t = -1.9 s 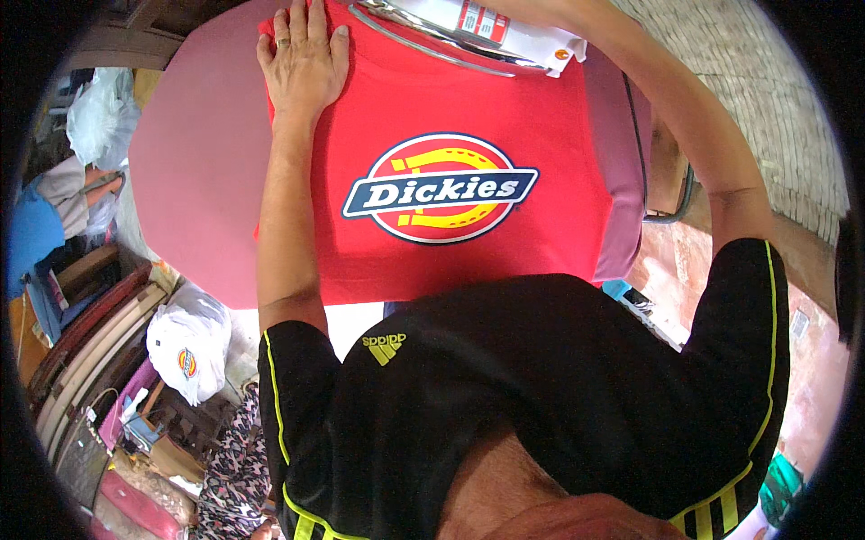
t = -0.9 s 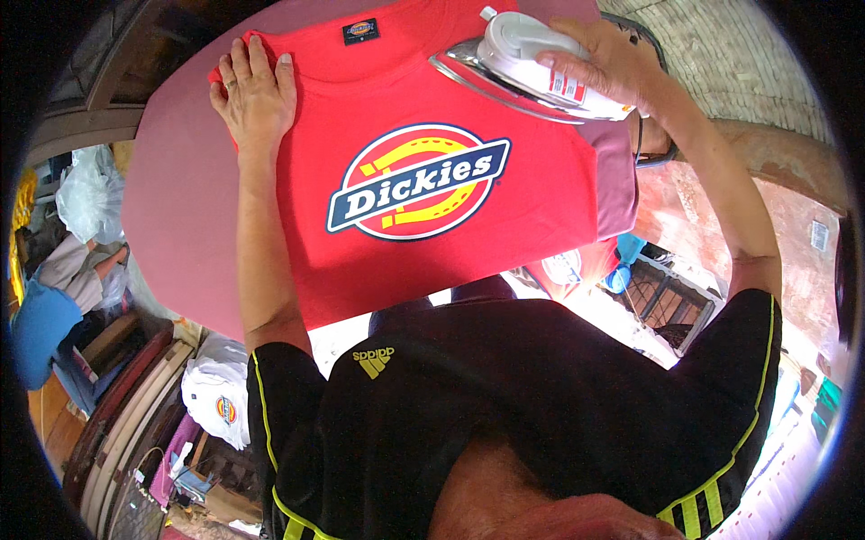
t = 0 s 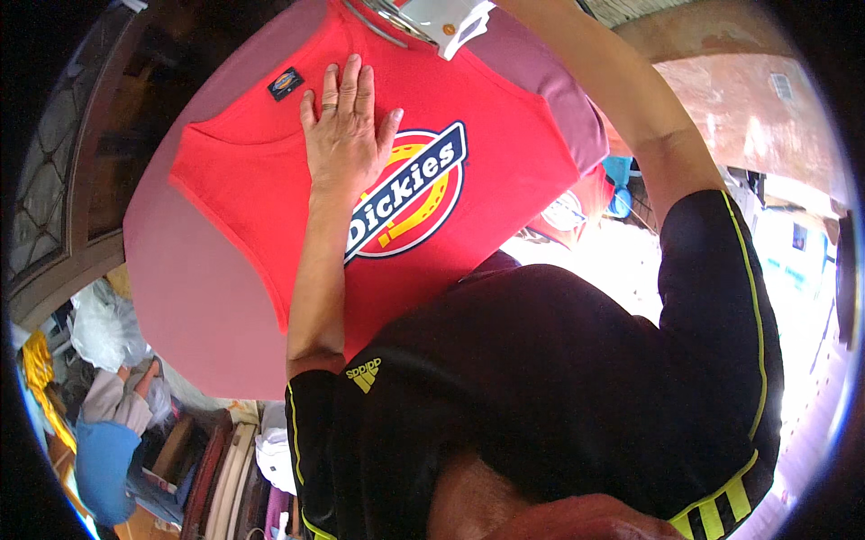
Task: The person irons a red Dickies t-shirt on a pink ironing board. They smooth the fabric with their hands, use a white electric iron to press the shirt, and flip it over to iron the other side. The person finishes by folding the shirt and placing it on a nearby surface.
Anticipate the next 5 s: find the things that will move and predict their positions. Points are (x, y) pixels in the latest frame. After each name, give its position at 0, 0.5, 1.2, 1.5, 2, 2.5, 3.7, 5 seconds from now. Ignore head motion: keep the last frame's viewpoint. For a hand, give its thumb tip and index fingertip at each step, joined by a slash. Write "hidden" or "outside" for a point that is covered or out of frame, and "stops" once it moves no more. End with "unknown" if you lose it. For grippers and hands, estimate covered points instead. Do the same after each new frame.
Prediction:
red Dickies sleeveless shirt: (399, 189) (399, 189) (399, 189) (399, 189) (373, 178) (375, 159) (397, 185) (384, 202)
white electric iron: (426, 19) (448, 38) (545, 145) (555, 164) (553, 181) (546, 203) (217, 142) (246, 263)
left hand: (397, 109)/(367, 67) (392, 107)/(361, 64) (380, 102)/(356, 60) (382, 99)/(345, 57) (276, 160)/(229, 156) (197, 149)/(179, 129) (181, 161)/(174, 156) (284, 317)/(283, 321)
right hand: outside outside (552, 121)/(559, 101) (567, 140)/(570, 121) (561, 152)/(563, 139) (569, 172)/(571, 176) (168, 109)/(194, 87) (237, 246)/(222, 225)

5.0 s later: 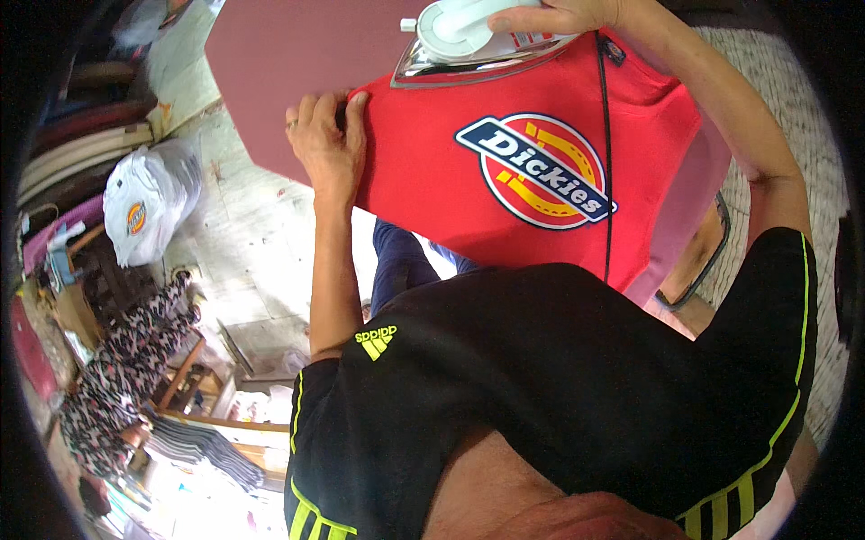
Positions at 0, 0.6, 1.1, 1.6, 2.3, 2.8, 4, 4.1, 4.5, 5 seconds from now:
red Dickies sleeveless shirt: (535, 167) (535, 167) (540, 172) (556, 184) (518, 156) (554, 179) (631, 331) (631, 333) (540, 269) (530, 263)
white electric iron: (484, 40) (365, 96) (715, 193) (701, 278) (690, 280) (714, 230) stops
left hand: (360, 96)/(350, 97) (347, 196)/(354, 191) (617, 313)/(639, 285) (543, 187)/(552, 180) (363, 124)/(335, 117) (352, 118)/(343, 126) (654, 234)/(657, 230) (651, 232)/(653, 228) (514, 183)/(510, 177) (499, 180)/(502, 166)
right hand: (497, 29)/(507, 11) (341, 108)/(354, 70) (806, 174)/(777, 187) (729, 257)/(716, 263) (715, 274)/(743, 283) (600, 289)/(606, 292) (593, 413)/(600, 411) (589, 414)/(596, 412) (503, 337)/(502, 336) (488, 333)/(490, 336)

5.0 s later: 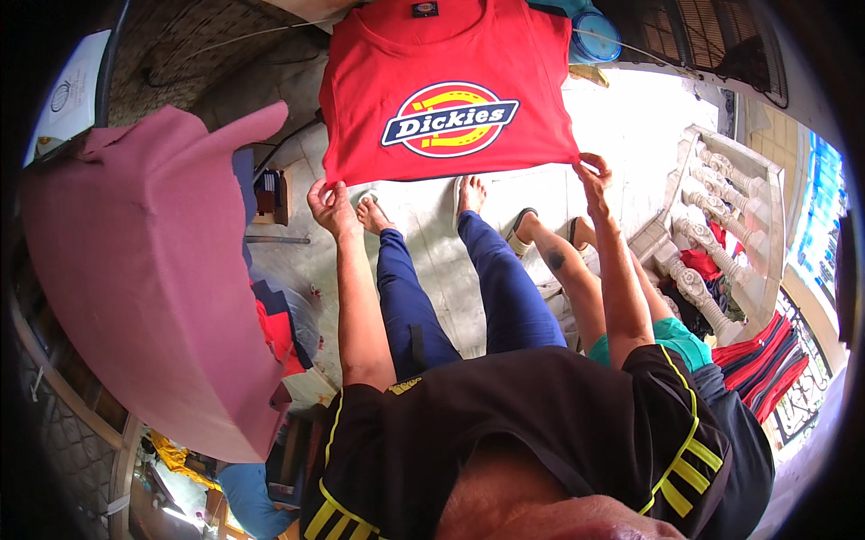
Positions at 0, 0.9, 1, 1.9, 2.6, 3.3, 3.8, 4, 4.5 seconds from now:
red Dickies sleeveless shirt: (449, 115) (481, 143) stops
left hand: (336, 179)/(319, 179) (270, 332)/(265, 310) (226, 319)/(216, 298) (234, 250)/(228, 235) (237, 266)/(233, 254) (258, 288)/(253, 278) (240, 307)/(189, 296) (236, 362)/(186, 376) (249, 442)/(247, 454)
right hand: (573, 159)/(580, 152) (404, 279)/(399, 269) (404, 276)/(400, 266) (457, 256)/(460, 236) (483, 268)/(481, 260) (422, 272)/(419, 258) (292, 353)/(228, 343) (236, 353)/(160, 350) (198, 272)/(133, 226)

